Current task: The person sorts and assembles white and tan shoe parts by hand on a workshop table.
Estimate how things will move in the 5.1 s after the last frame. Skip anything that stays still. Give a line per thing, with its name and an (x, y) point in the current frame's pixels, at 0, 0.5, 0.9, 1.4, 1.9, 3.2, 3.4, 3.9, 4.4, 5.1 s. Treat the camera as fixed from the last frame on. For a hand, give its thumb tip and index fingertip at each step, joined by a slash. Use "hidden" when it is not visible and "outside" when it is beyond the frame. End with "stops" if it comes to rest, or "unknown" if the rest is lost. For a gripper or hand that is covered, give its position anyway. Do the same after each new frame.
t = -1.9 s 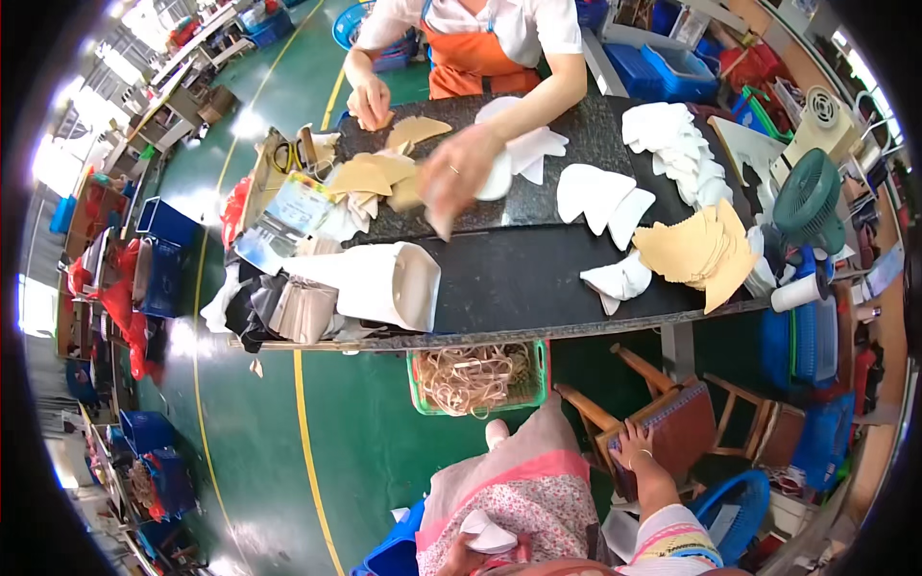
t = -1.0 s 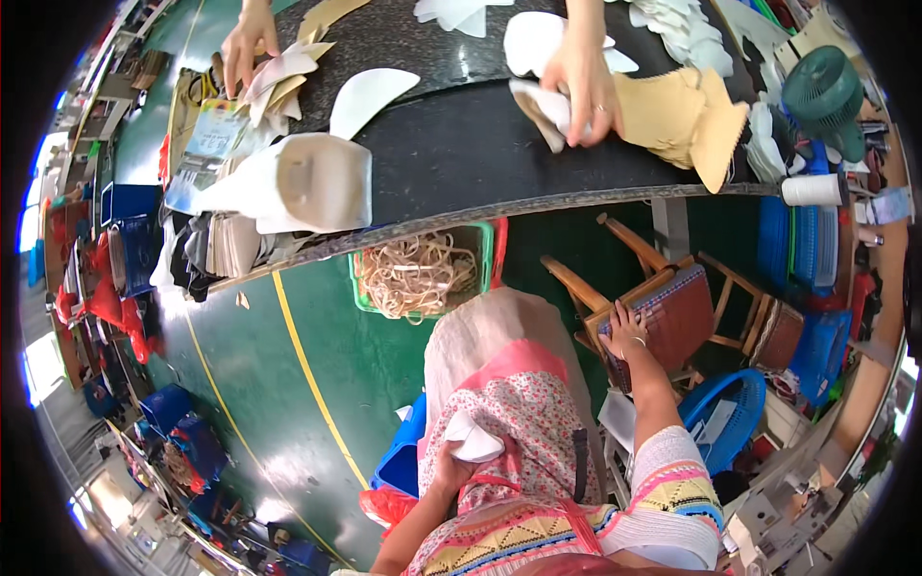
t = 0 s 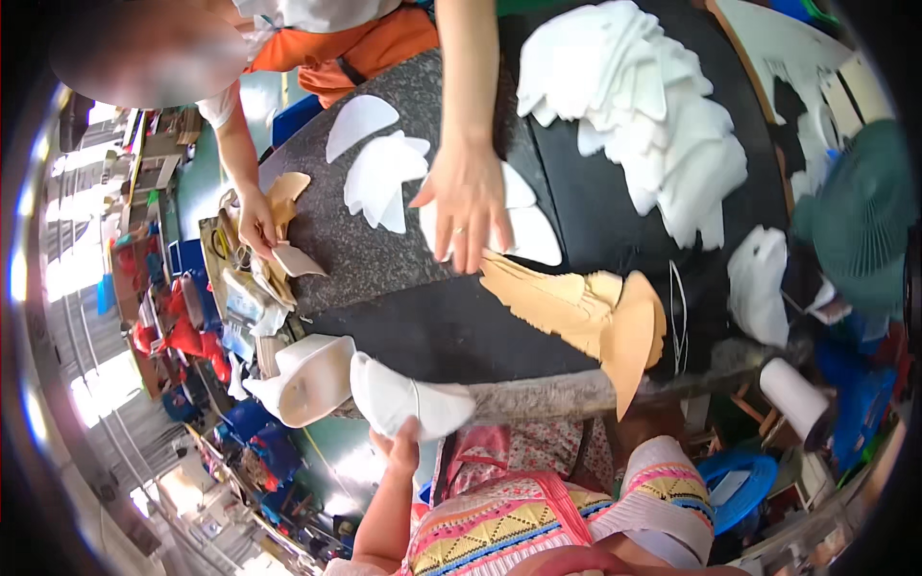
bundle of white crescent pieces: (408, 399) (442, 349) (442, 340) (434, 296) stops
stack of tan scalloped pieces: (588, 314) (588, 314) (588, 314) (588, 314) (588, 314) (588, 314) (593, 327) (630, 318) (642, 265) (578, 283)
white scalloped adhesive piece: hidden hidden hidden hidden hidden hidden hidden (680, 328) (642, 277) (565, 192)
left hand: (444, 411)/(431, 390) (465, 360)/(450, 346) (456, 356)/(440, 347) (438, 313)/(399, 306) (542, 395)/(525, 383) (572, 418)/(575, 414) (572, 431)/(572, 423) (618, 303)/(615, 258) (641, 276)/(631, 222) (548, 237)/(541, 193)
right hand: (623, 462)/(631, 448) (591, 453)/(601, 444) (588, 412)/(596, 407) (684, 341)/(687, 339) (609, 345)/(593, 318) (588, 458)/(587, 438) (607, 358)/(602, 330) (704, 289)/(704, 243) (775, 271)/(779, 268) (625, 213)/(632, 216)

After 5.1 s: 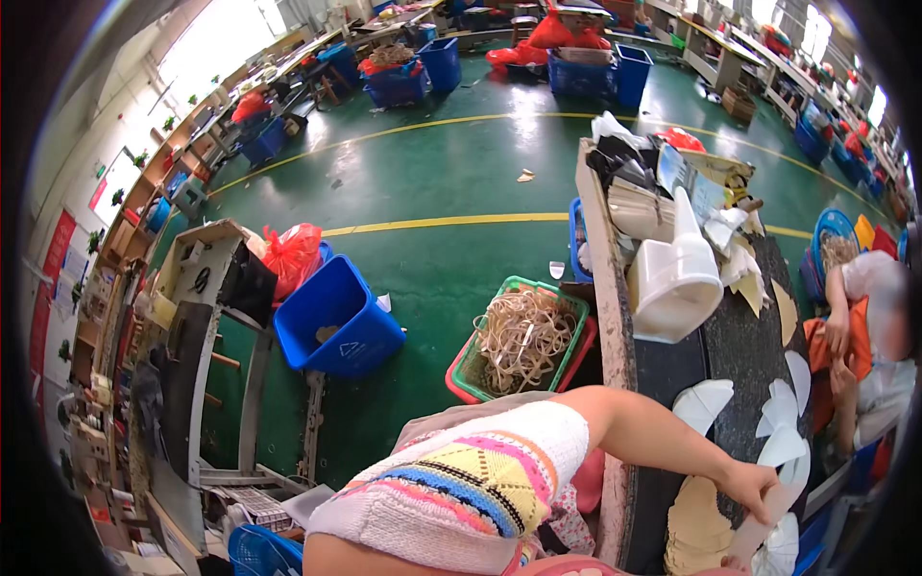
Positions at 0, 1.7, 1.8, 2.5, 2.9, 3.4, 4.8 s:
white scalloped adhesive piece: (758, 524) hidden hidden (729, 533) (743, 501) (753, 478) (725, 509)
tan backing paper: hidden hidden hidden (741, 559) (730, 556) (739, 548) (716, 561)
left hand: (756, 527)/(768, 516) (729, 494)/(730, 486) (727, 542)/(729, 536) (753, 506)/(746, 514) (769, 454)/(770, 468) (779, 419)/(782, 433) (764, 479)/(726, 526)
right hand: (726, 552)/(718, 554) (711, 443)/(712, 447) (697, 442)/(699, 449) (686, 570)/outside (695, 572)/outside (723, 573)/outside (706, 555)/(714, 559)

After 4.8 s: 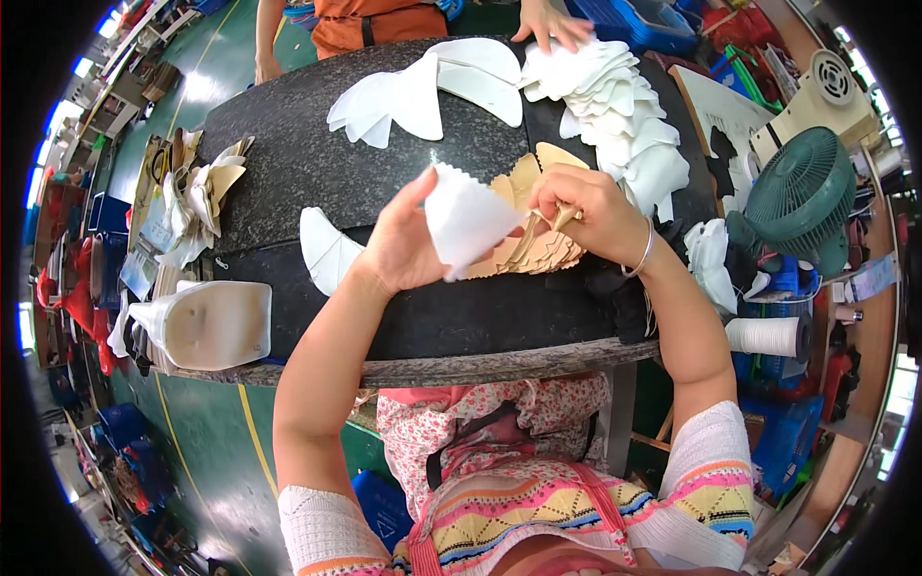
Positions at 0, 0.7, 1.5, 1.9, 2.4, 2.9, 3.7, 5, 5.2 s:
bundle of white crescent pieces: (327, 252) (327, 252) (327, 252) (327, 252) (327, 252) (356, 269) (420, 186) (466, 136) (422, 199)
white scalloped adhesive piece: (465, 216) (441, 182) (472, 174) (517, 183) (571, 117) (525, 139) (502, 119) (535, 120) (520, 140)
tan backing paper: (556, 215) (556, 206) (252, 203) stops
left hand: (421, 159)/(502, 199) (395, 144)/(466, 162) (489, 198)/(483, 165) (525, 254)/(491, 160) (420, 200)/(376, 165) (348, 240)/(343, 236) (410, 181)/(405, 183) (308, 200)/(302, 234) (337, 203)/(326, 204)
right hand: (549, 219)/(555, 211) (562, 202)/(563, 195) (520, 247)/(538, 200) (564, 196)/(568, 185) (573, 160)/(577, 149) (519, 208)/(520, 188) (479, 183)/(495, 126) (506, 149)/(514, 109) (458, 183)/(480, 139)

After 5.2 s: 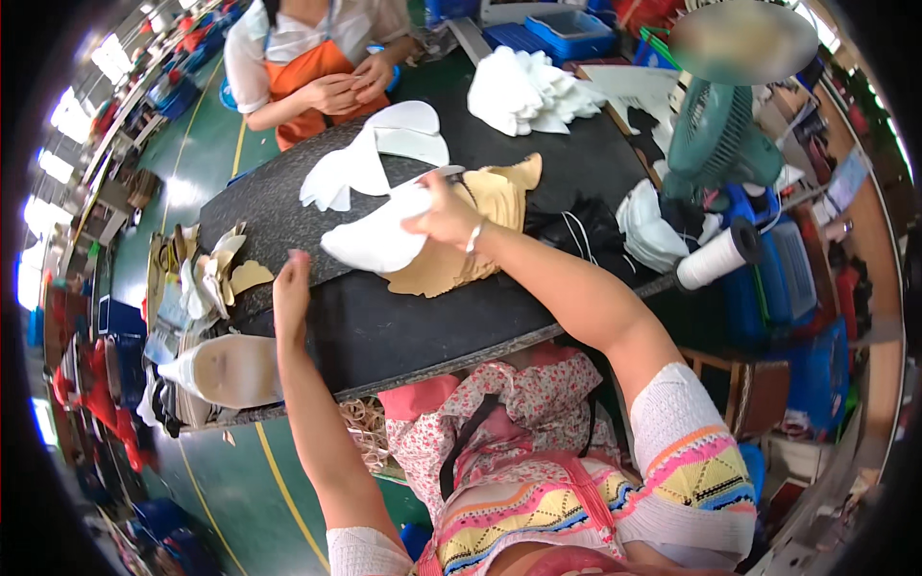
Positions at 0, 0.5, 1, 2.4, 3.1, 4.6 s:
bundle of white crescent pieces: (375, 238) (326, 248) (317, 262) (324, 249) (305, 272) (305, 272)
white scalloped adhesive piece: (444, 174) (408, 174) (397, 213) (413, 191) (404, 205) (416, 237)
left hand: (315, 259)/(308, 264) (311, 255)/(310, 249) (310, 266)/(263, 275) (319, 240)/(312, 242) (386, 232)/(378, 230) (396, 241)/(385, 249)
right hand: (403, 221)/(414, 182) (391, 242)/(396, 193) (434, 273)/(412, 238) (435, 262)/(422, 209) (425, 177)/(436, 144) (439, 232)/(458, 229)

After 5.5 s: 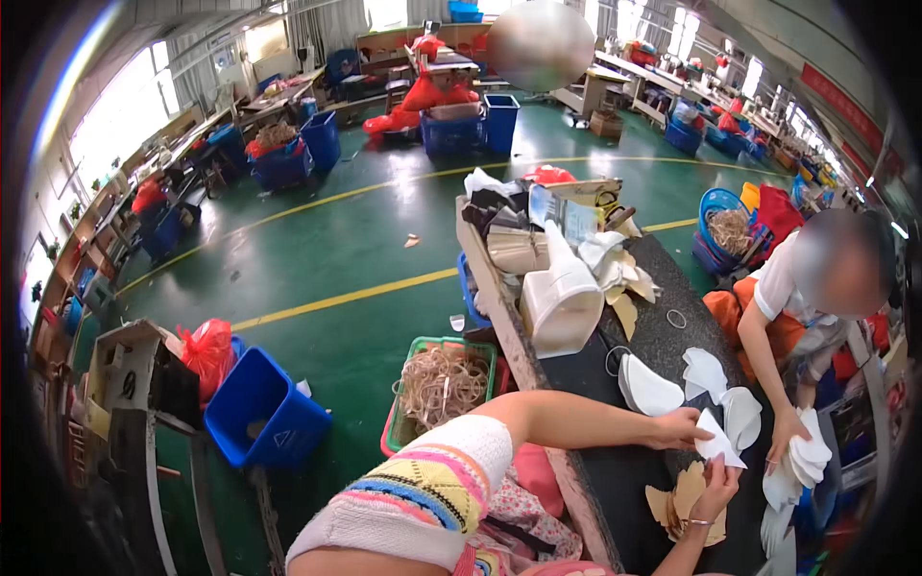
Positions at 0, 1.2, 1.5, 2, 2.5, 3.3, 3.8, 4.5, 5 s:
bundle of white crescent pieces: (648, 386) (636, 374) (626, 348) (651, 363) stops
white scalloped adhesive piece: (716, 439) (737, 447) (714, 433) (690, 430) (687, 421) (683, 412) stops
white scalloped adhesive piece: hidden hidden hidden hidden hidden hidden hidden (756, 440) (743, 404)
left hand: (709, 429)/(706, 421) (646, 421)/(672, 400) (634, 367)/(645, 358) (646, 442)/(660, 438) (642, 457)/(666, 438) (654, 460)/(683, 430) (659, 465)/(689, 433) (658, 472)/(683, 450) (685, 434)/(698, 404)
right hand: (718, 451)/(717, 447) (709, 452)/(712, 452) (689, 444)/(699, 435) (668, 462)/(691, 457) (684, 463)/(697, 452) (664, 453)/(679, 450) (679, 453)/(688, 451) (766, 456)/(767, 458) (730, 444)/(729, 441)

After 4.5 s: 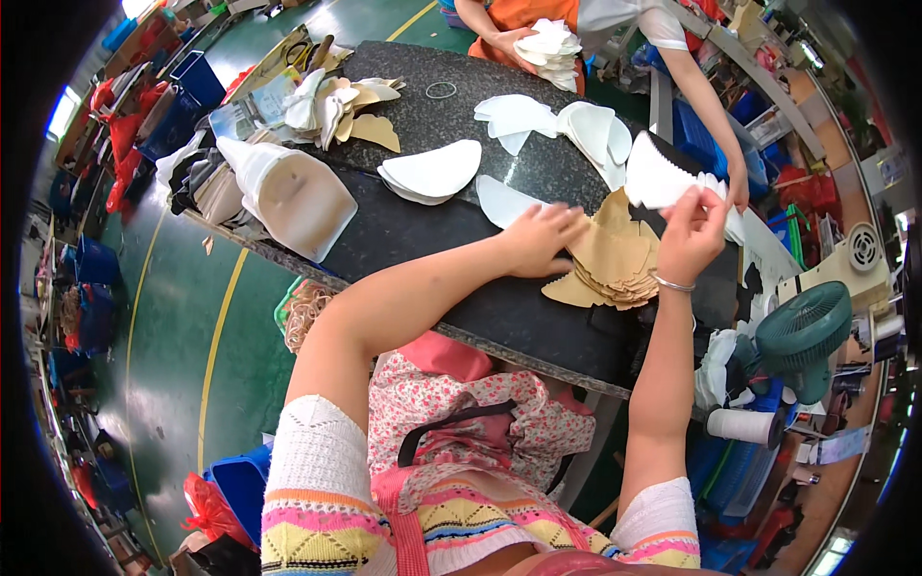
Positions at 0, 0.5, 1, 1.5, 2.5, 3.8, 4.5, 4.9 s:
white scalloped adhesive piece: (663, 176) (616, 142) (576, 214) (577, 217) (519, 109) (543, 178) (545, 173) (573, 201)
tan backing paper: hidden hidden hidden (627, 198) (641, 204) (623, 212) (672, 235) (706, 254)
left hand: (568, 259)/(580, 220) (564, 209)/(557, 168) (574, 226)/(580, 207) (560, 232)/(565, 224) (446, 109)/(470, 105) (518, 149)/(525, 169) (526, 154)/(531, 167) (559, 174)/(562, 187)
right hand: (687, 190)/(690, 192) (630, 193)/(627, 191) (582, 212)/(581, 223) (571, 224)/(574, 233) (660, 188)/(668, 182) (610, 215)/(619, 216) (679, 214)/(702, 211) (578, 207)/(595, 214)

